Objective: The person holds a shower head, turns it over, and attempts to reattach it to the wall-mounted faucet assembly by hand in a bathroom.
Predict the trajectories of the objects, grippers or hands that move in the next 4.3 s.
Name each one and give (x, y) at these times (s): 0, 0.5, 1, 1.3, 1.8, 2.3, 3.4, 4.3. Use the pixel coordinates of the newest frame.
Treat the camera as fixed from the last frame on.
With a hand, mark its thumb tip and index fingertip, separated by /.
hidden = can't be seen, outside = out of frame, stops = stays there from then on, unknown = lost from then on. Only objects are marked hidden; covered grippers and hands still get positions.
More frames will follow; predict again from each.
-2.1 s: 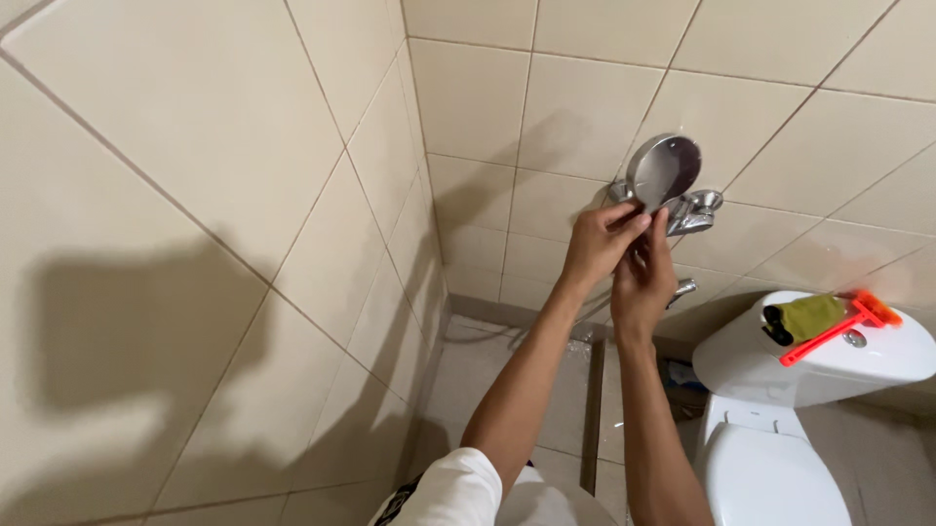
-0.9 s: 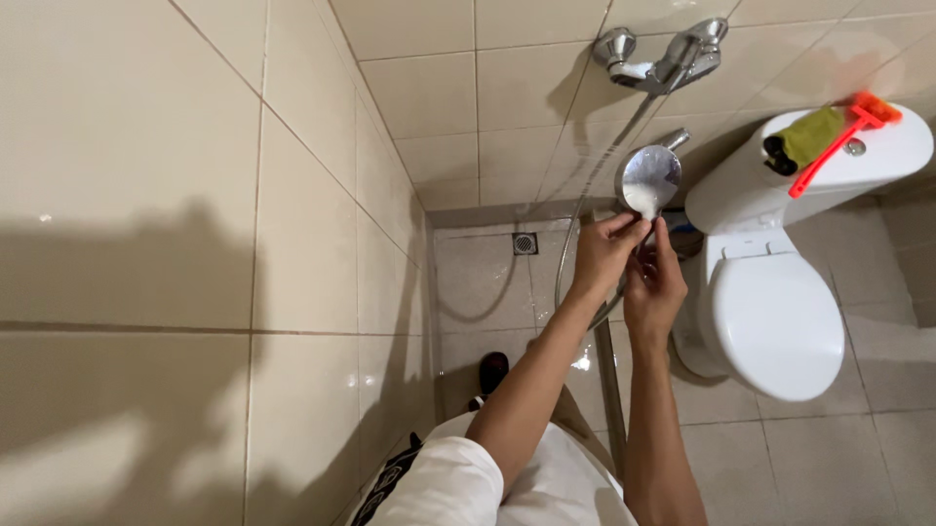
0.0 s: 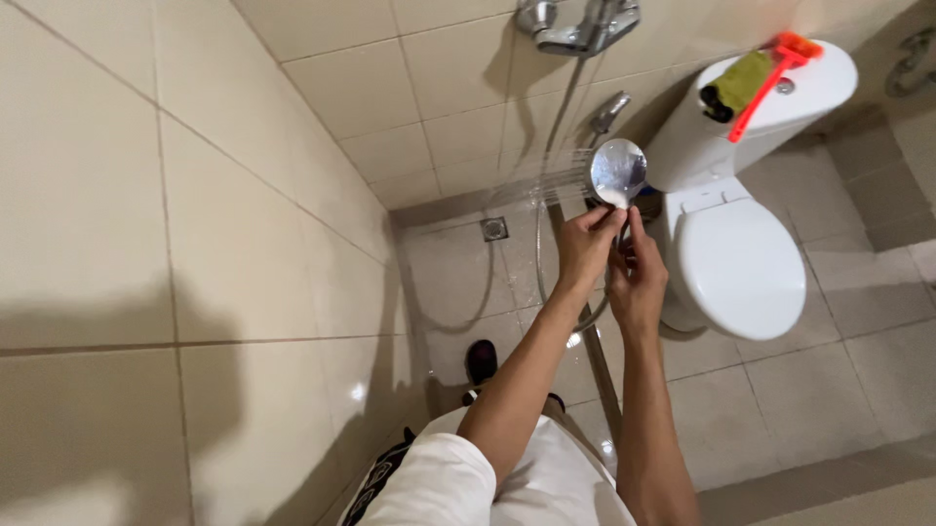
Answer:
chrome handheld shower head: (617, 177) (718, 213) (768, 261) (780, 286) (764, 299) (769, 317) (800, 311) (836, 283)
left hand: (621, 211)/(623, 208) (719, 250)/(711, 254) (771, 298)/(762, 304) (779, 321)/(771, 324) (770, 337)/(760, 334) (768, 350)/(759, 353) (793, 344)/(774, 354) (827, 326)/(808, 319)
right hand: (617, 257)/(634, 210) (699, 292)/(734, 248) (751, 336)/(791, 292) (758, 364)/(798, 319) (753, 373)/(787, 330) (752, 392)/(787, 352) (771, 387)/(821, 345) (789, 350)/(849, 312)

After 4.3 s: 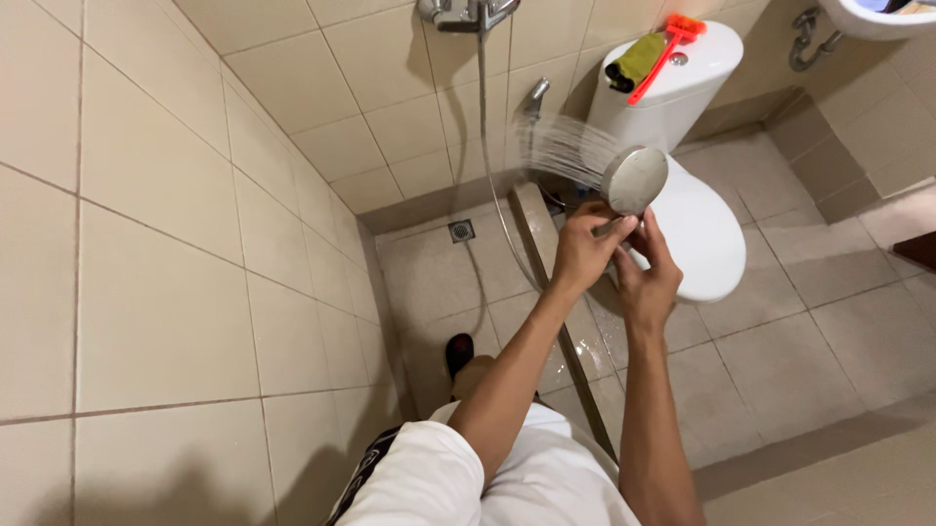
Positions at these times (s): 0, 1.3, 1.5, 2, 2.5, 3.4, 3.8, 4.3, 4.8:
chrome handheld shower head: (636, 184) outside outside outside outside outside (400, 7) (398, 71) (432, 129)
left hand: (633, 220)/(628, 222) (586, 35)/(587, 46) (575, 13)/outside outside outside outside (409, 50)/(410, 41) (411, 98)/(418, 100) (441, 153)/(451, 162)
right hand: (616, 249)/(649, 206) (559, 105)/(585, 59) (549, 62)/(574, 20) (491, 10)/outside outside (400, 26)/outside (407, 81)/(418, 52) (420, 128)/(428, 100) (449, 178)/(456, 149)

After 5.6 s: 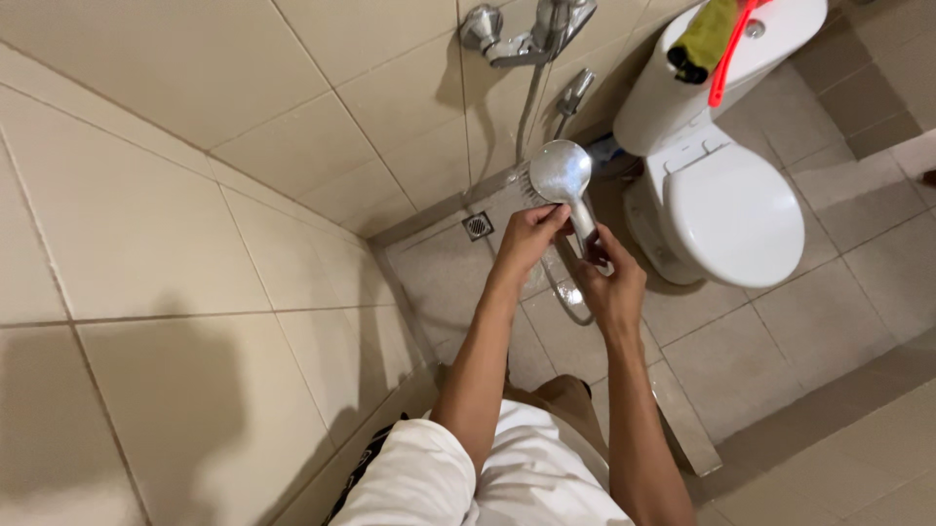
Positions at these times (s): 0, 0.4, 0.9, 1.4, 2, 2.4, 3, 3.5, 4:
chrome handheld shower head: (563, 178) (607, 97) outside outside outside outside outside outside outside
left hand: (569, 206)/(575, 208) (605, 159)/(599, 144) (639, 72)/(627, 54) (646, 51)/(637, 16) (621, 59)/(617, 35) outside outside outside outside
right hand: (583, 261)/(598, 225) (594, 205)/(624, 154) (614, 121)/(652, 55) (633, 75)/(662, 29) (604, 87)/(629, 42) outside outside outside outside

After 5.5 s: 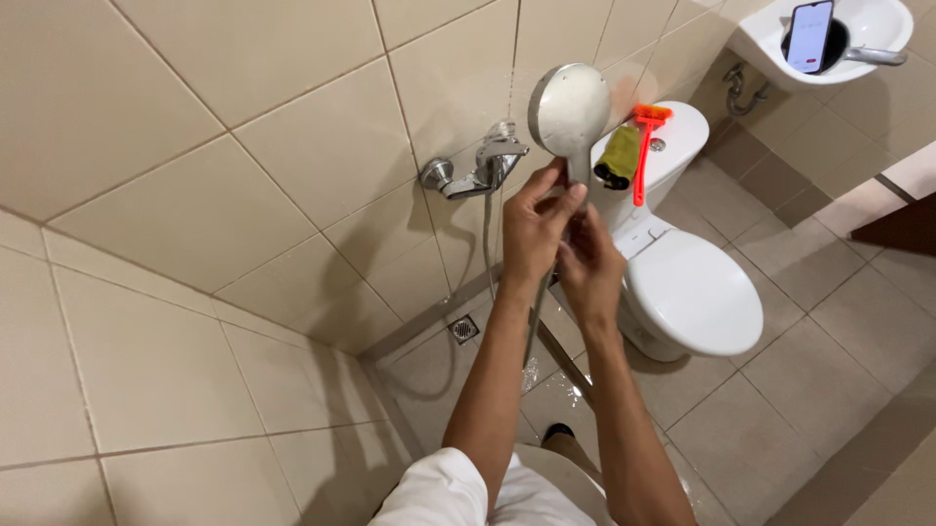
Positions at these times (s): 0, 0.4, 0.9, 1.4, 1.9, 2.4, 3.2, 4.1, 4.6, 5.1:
chrome handheld shower head: (570, 120) (575, 154) (625, 178) (657, 208) (531, 219) (378, 273) (369, 301) (430, 232) (483, 123) (388, 75)
left hand: (583, 188)/(575, 161) (603, 238)/(599, 215) (649, 265)/(641, 250) (667, 291)/(644, 263) (563, 302)/(537, 270) (433, 353)/(397, 323) (408, 384)/(380, 352) (460, 316)/(440, 283) (508, 227)/(493, 186) (395, 123)/(395, 50)
right hand: (557, 242)/(579, 196) (592, 262)/(609, 221) (636, 288)/(649, 251) (658, 313)/(661, 281) (556, 321)/(557, 285) (429, 374)/(419, 333) (411, 388)/(413, 346) (456, 331)/(461, 291) (507, 234)/(506, 206) (495, 159)/(484, 109)

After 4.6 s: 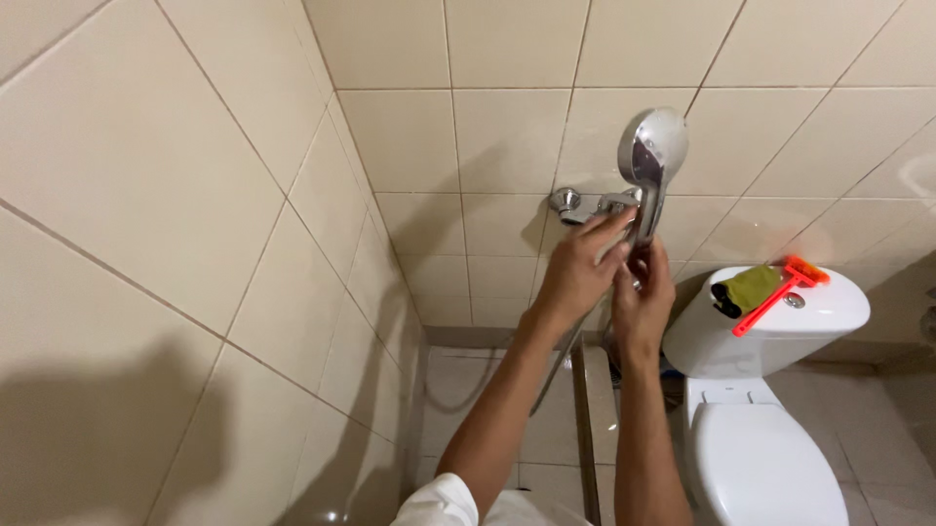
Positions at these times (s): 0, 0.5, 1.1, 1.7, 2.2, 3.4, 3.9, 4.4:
chrome handheld shower head: (652, 156) (604, 84) (574, 108) (582, 154) (615, 167) (678, 238) (670, 266) (670, 266)
left hand: (624, 249)/(632, 210) (585, 123)/(622, 65) (555, 136)/(604, 83) (562, 183)/(600, 137) (600, 177)/(635, 174) (676, 259)/(686, 263) (661, 286)/(699, 292) (651, 302)/(696, 260)
right hand: (619, 258)/(631, 235) (646, 190)/(660, 145) (640, 184)/(645, 140) (654, 208)/(653, 174) (649, 246)/(660, 210) (684, 329)/(709, 303) (671, 356)/(696, 329) (681, 370)/(707, 332)

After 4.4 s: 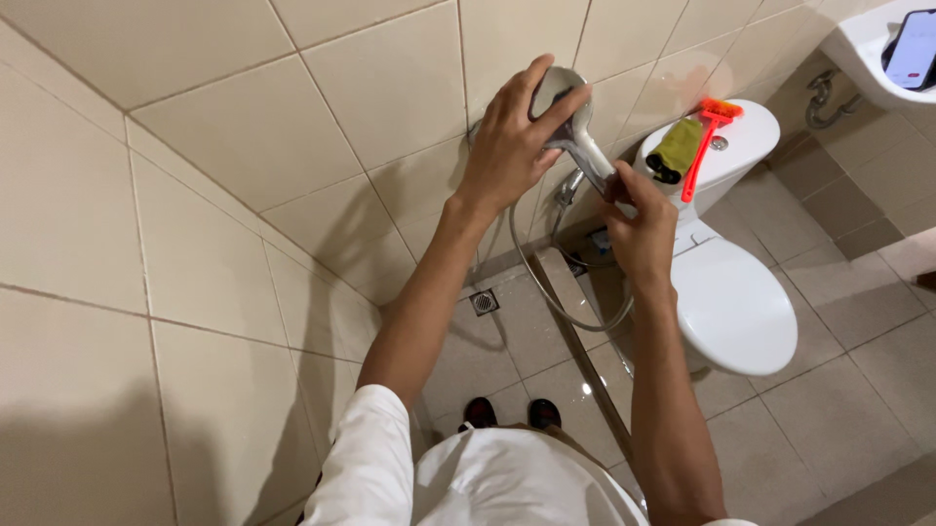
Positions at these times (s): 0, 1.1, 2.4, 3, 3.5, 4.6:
chrome handheld shower head: (563, 110) (544, 230) (442, 269) (389, 318) (386, 335) (381, 349)
left hand: (559, 154)/(583, 91) (541, 259)/(546, 205) (456, 297)/(444, 246) (405, 348)/(390, 303) (404, 363)/(389, 325) (404, 383)/(344, 352)
right hand: (607, 206)/(616, 161) (592, 281)/(593, 253) (506, 304)/(496, 275) (459, 352)/(446, 324) (455, 373)/(442, 347) (448, 388)/(446, 352)

